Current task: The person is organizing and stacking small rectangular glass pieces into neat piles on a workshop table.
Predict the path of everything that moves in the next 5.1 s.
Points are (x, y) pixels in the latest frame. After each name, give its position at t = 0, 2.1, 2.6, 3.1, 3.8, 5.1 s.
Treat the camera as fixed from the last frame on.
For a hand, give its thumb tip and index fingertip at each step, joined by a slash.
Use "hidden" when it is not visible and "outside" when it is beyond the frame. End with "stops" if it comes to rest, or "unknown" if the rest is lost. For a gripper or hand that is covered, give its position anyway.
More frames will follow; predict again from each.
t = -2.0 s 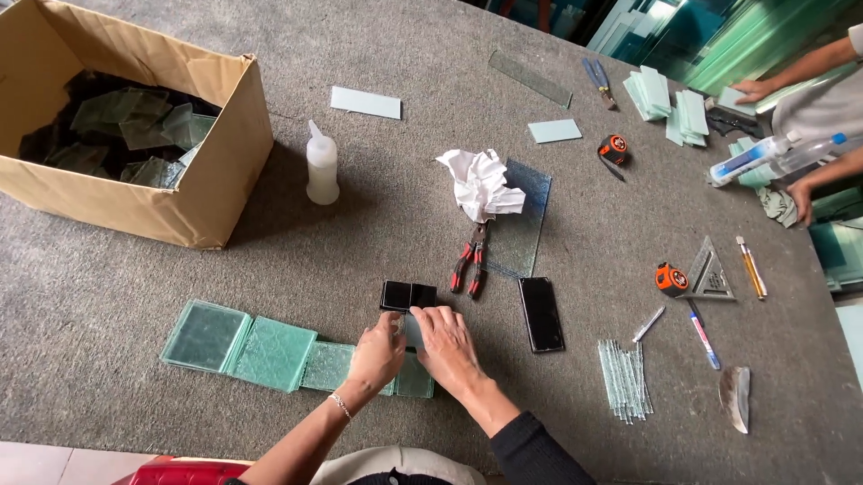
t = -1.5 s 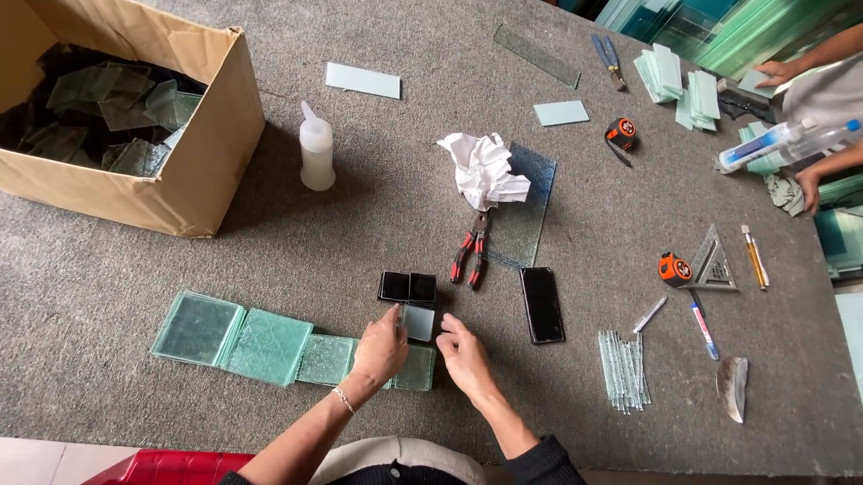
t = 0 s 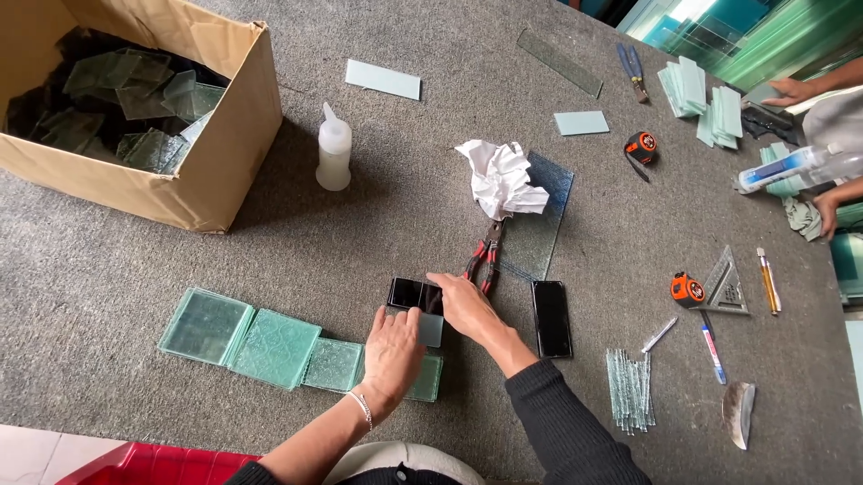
stack of small clear glass squares: hidden hidden hidden hidden (174, 127) (62, 314)

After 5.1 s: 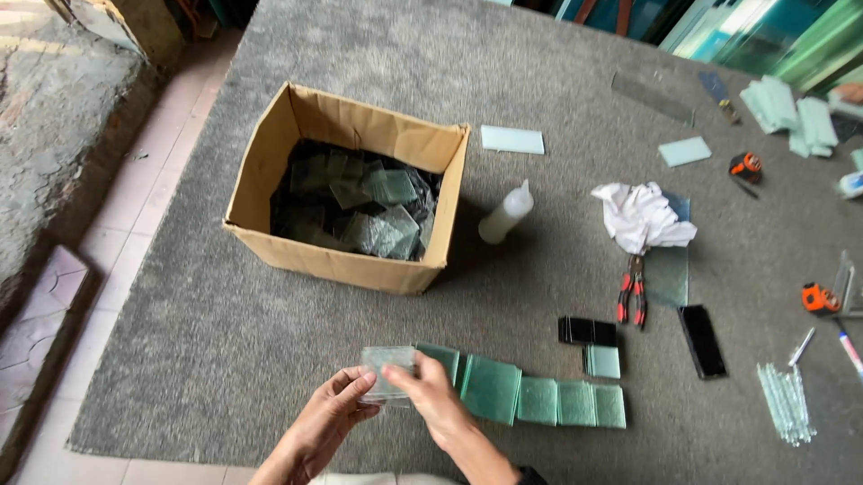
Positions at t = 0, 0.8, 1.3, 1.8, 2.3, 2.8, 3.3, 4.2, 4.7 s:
stack of small clear glass squares: (387, 372) (386, 368) (489, 372) (502, 336) (514, 318) (507, 319) (505, 316) (510, 313) (530, 319)
left hand: (369, 375)/(375, 372) (384, 373)/(386, 374) (499, 365)/(500, 365) (479, 323)/(483, 325) (497, 309)/(495, 310) (485, 326)/(485, 304) (481, 321)/(486, 303) (496, 320)/(498, 297) (521, 331)/(519, 307)
right hand: (383, 367)/(382, 359) (396, 395)/(395, 336) (486, 396)/(504, 340) (521, 358)/(533, 310) (526, 334)/(529, 292) (520, 340)/(519, 298) (513, 336)/(511, 293) (526, 331)/(539, 307) (538, 329)/(554, 308)

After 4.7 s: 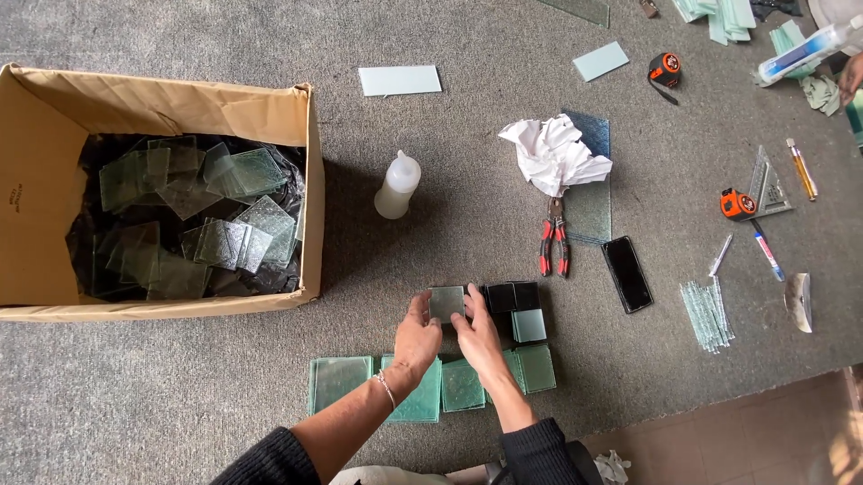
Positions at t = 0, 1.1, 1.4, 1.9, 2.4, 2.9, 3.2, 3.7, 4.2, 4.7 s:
stack of patterned glass squares: (232, 245) (232, 245) (232, 245) (245, 255) (221, 266) (364, 437) (378, 443) (373, 419) (371, 408) (401, 409)
left hand: (436, 324)/(433, 294) (287, 418)/(290, 389) unknown
right hand: (454, 318)/(471, 286) (201, 239)/(196, 220) (209, 244)/(239, 198) (218, 246)/(240, 239) (241, 260)/(257, 268) (382, 442)/(374, 426) (395, 449)/(386, 434) (421, 425)/(416, 403) (412, 420)/(436, 372) (415, 417)/(425, 368)

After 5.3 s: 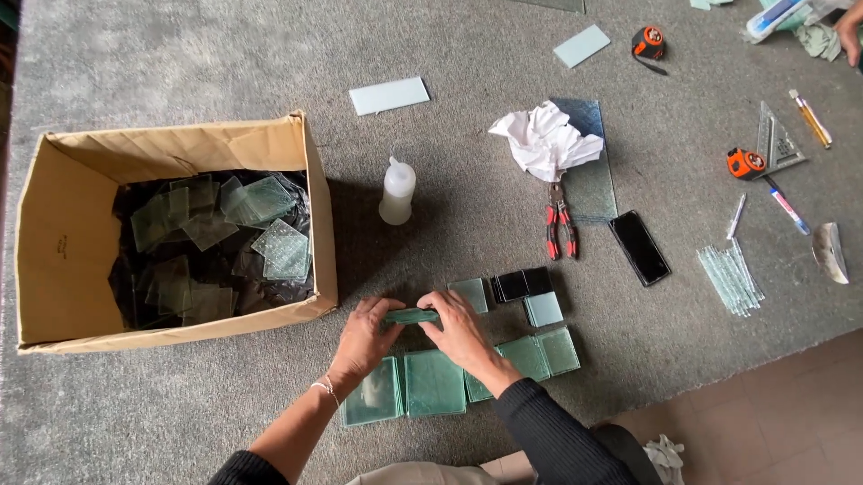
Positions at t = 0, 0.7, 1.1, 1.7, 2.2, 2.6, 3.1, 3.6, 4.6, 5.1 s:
stack of patterned glass squares: (410, 317) (400, 307) (404, 318) (464, 301) (463, 301) (463, 303) (459, 304) (467, 303) stops
left hand: (399, 327)/(403, 309) (394, 320)/(393, 293) (393, 330)/(391, 318) (455, 310)/(449, 305) (451, 313)/(446, 301) (453, 313)/(449, 299) (447, 322)/(459, 304) (357, 397)/(363, 367) (32, 318)/outside (53, 351)/outside
right hand: (425, 324)/(420, 307) (417, 323)/(419, 284) (421, 322)/(416, 305) (476, 305)/(478, 287) (482, 302)/(484, 279) (474, 310)/(481, 282) (478, 318)/(450, 278) (396, 234)/(430, 187) (250, 262)/(232, 220) (172, 286)/(208, 267)

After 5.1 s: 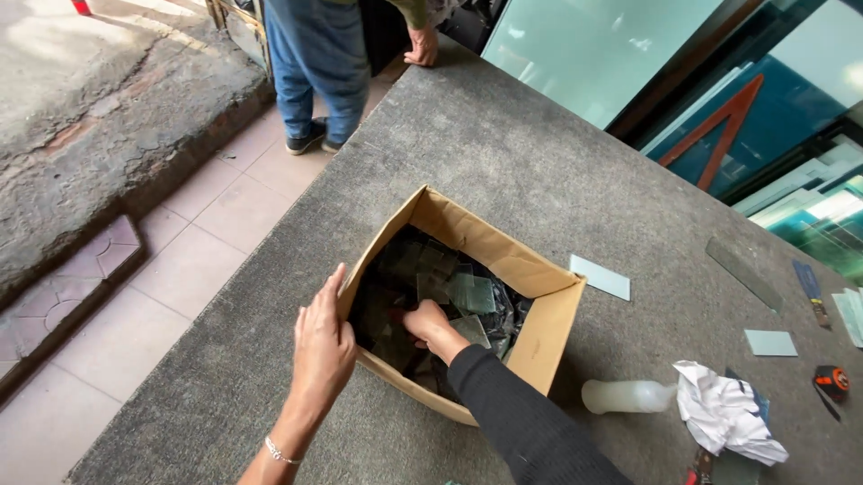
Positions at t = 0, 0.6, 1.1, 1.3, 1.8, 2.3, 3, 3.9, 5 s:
large clear glass square: (402, 317) (402, 313) (522, 379) outside outside stops
small textured glass square: (464, 339) (464, 339) (464, 339) (464, 339) (464, 339) (464, 339) (464, 339) (461, 333) outside
left hand: (339, 328)/(342, 267) (341, 324)/(348, 262) (367, 337)/(353, 279) outside/(496, 478) outside outside outside (385, 433)/(445, 379) (433, 450)/(457, 394)
right hand: (390, 316)/(409, 314) (391, 302)/(399, 313) (566, 407)/(561, 405) outside outside outside outside (451, 338)/(476, 313) outside

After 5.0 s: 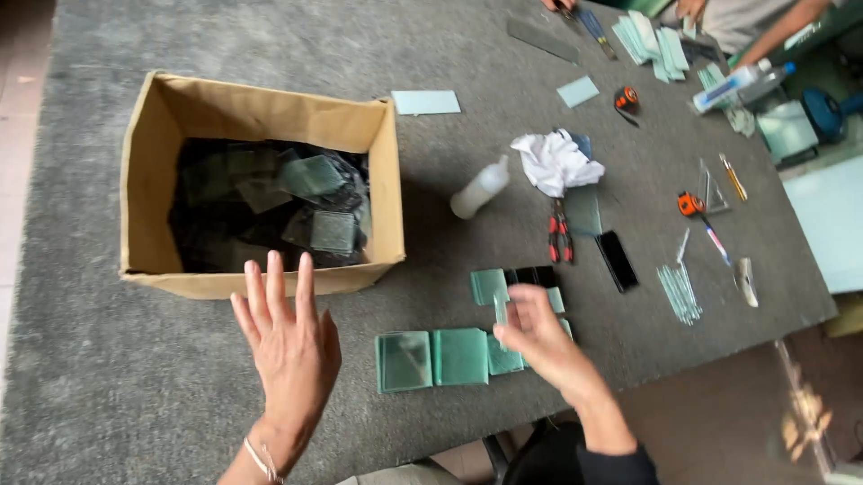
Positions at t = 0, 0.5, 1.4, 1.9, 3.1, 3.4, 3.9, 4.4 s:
small textured glass square: (503, 313) (522, 391) (494, 353) (514, 354) stops
left hand: (321, 316)/(305, 258) (517, 386)/(508, 377) (497, 342)/(492, 333) (506, 349)/(504, 335) (510, 380)/(532, 324) (509, 380)/(535, 321) (515, 382)/(527, 322) (494, 459)/(484, 401)
right hand: (499, 331)/(507, 296) (509, 402)/(546, 371) (536, 383)/(531, 379) (524, 371)/(513, 373) (530, 377)/(535, 347) (530, 372)/(535, 344) (546, 385)/(551, 357) (602, 449)/(593, 420)

